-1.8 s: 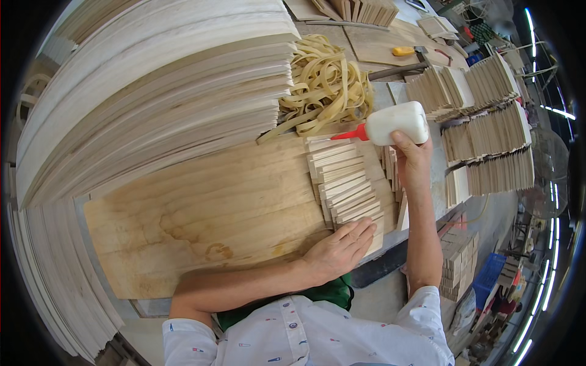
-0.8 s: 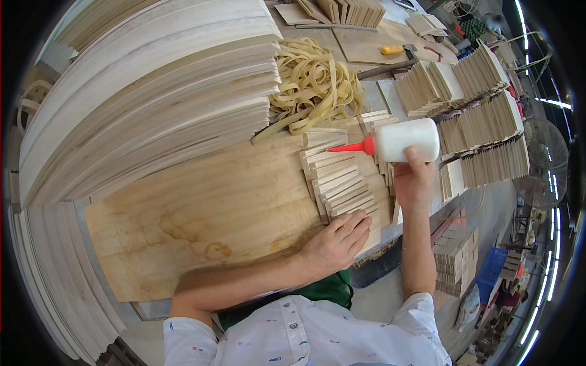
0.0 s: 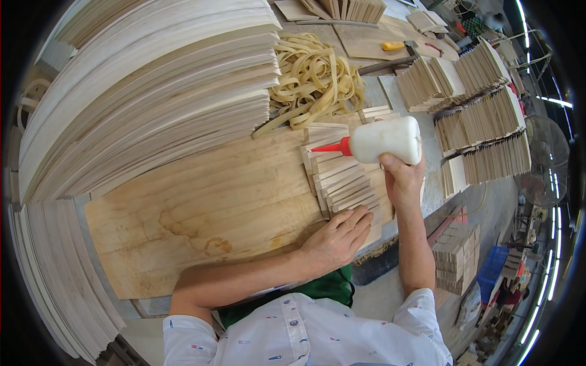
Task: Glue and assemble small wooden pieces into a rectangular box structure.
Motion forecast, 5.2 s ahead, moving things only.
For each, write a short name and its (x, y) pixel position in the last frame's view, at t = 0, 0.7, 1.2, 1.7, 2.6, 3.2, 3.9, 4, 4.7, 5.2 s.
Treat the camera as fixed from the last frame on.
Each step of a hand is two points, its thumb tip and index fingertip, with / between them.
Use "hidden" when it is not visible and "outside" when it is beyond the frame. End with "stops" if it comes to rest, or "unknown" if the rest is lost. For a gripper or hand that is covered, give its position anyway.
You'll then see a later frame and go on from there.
white glue bottle with red nozzle: (382, 142) (420, 148) (392, 157) (427, 160) (414, 172) (403, 192) (417, 186) (423, 185) (396, 164) (406, 162)
right hand: (379, 157)/(397, 124) (422, 158)/(429, 134) (389, 171)/(405, 139) (428, 169)/(438, 146) (409, 186)/(427, 152) (400, 212)/(415, 169) (411, 203)/(430, 165) (417, 200)/(436, 164) (389, 179)/(410, 143) (397, 177)/(420, 145)

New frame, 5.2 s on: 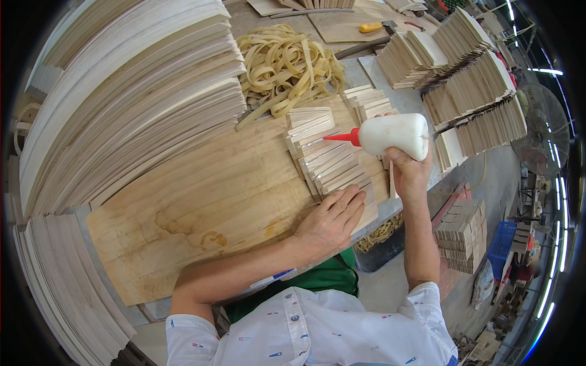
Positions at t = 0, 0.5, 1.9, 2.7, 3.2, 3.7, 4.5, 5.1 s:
white glue bottle with red nozzle: (391, 135) (429, 165) (405, 162) (399, 177) (412, 171) (427, 182) (415, 185) (466, 169)
left hand: (346, 236)/(359, 204) (343, 235)/(357, 205) (348, 229)/(355, 204) (348, 227)/(355, 203) (347, 229)/(355, 205) (345, 231)/(354, 207) (346, 233)/(355, 210) (375, 231)/(382, 206)
right hand: (384, 151)/(403, 117) (440, 174)/(437, 147) (401, 177)/(417, 142) (397, 196)/(410, 154) (406, 187)/(423, 152) (429, 196)/(437, 164) (412, 202)/(426, 165) (476, 180)/(470, 157)

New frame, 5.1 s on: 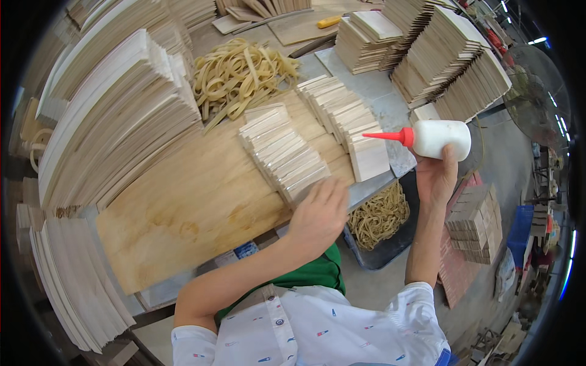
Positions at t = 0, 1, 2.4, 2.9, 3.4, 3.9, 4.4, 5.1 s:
white glue bottle with red nozzle: (438, 139) (349, 54) (357, 53) (365, 65) (362, 66) (387, 71) (366, 77) (402, 83)
left hand: (339, 217)/(343, 191) (371, 176)/(378, 142) (370, 175)/(377, 143) stops
right hand: (450, 148)/(443, 126) (351, 55)/(354, 46) (353, 59)/(362, 42) (364, 73)/(374, 52) (360, 73)/(370, 51) (387, 76)/(396, 60) (366, 84)/(375, 65) (404, 91)/(410, 73)

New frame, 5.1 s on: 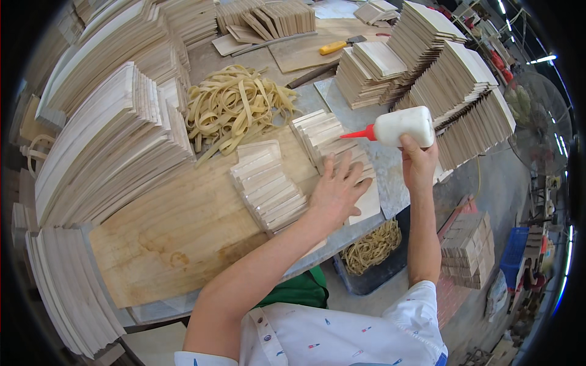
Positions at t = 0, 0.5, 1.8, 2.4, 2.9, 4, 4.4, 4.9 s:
white glue bottle with red nozzle: (401, 127) (376, 131) (394, 142) (396, 141) (399, 136) (423, 156) (400, 157) (392, 156)
left hand: (357, 213)/(371, 181) (357, 202)/(365, 179) (355, 215)/(359, 197) stops
right hand: (402, 137)/(412, 115) (374, 141)/(384, 117) (393, 153)/(403, 126) (391, 154)/(404, 125) (398, 148)/(409, 120) (436, 161)/(431, 144) (405, 160)/(408, 140) (392, 164)/(401, 138)

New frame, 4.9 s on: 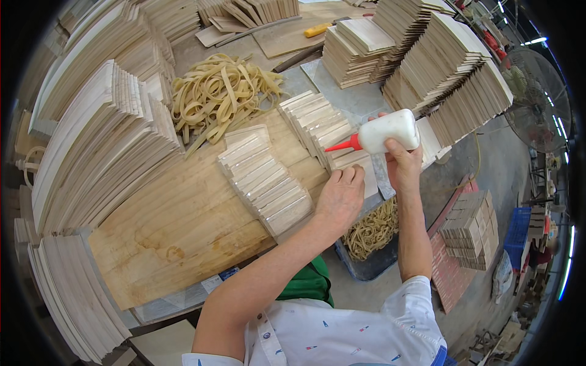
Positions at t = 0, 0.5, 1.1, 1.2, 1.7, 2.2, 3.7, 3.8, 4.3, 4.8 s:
white glue bottle with red nozzle: (385, 133) (406, 125) (404, 144) (399, 145) (413, 141) (418, 155) (437, 191) (423, 207) (264, 278) (216, 297)
left hand: (352, 196)/(357, 174) (352, 197)/(356, 173) (354, 199)/(356, 176) (355, 199)/(356, 175) (354, 199)/(357, 175) (354, 199)/(355, 177) (351, 200)/(355, 180) (349, 203)/(356, 181) (275, 286)/(256, 260) (234, 301)/(209, 285)
right hand: (386, 140)/(394, 113) (405, 129)/(414, 110) (408, 148)/(413, 128) (403, 149)/(408, 128) (412, 146)/(423, 127) (424, 159)/(429, 141) (452, 194)/(441, 178) (439, 210)/(426, 192) (287, 259)/(258, 252) (226, 319)/(209, 287)

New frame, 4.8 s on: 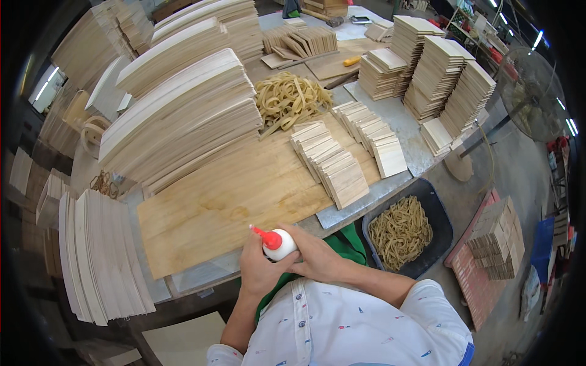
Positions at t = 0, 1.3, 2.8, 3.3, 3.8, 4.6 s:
white glue bottle with red nozzle: (278, 243) (287, 132) stops
long thin wooden panels: (163, 97) (163, 97) (163, 97) (163, 97) (188, 92) (203, 193)
left hand: (292, 254)/(271, 236) (250, 300)/(253, 300) (122, 132)/(104, 138) (132, 117)/(130, 118) (153, 121)/(149, 122) (151, 229)/(140, 222)
right hand: (282, 270)/(276, 229) (279, 145)/(285, 125) (243, 41)/(245, 41) (128, 127)/(132, 115) (288, 57)/(294, 61) (283, 173)/(289, 155)

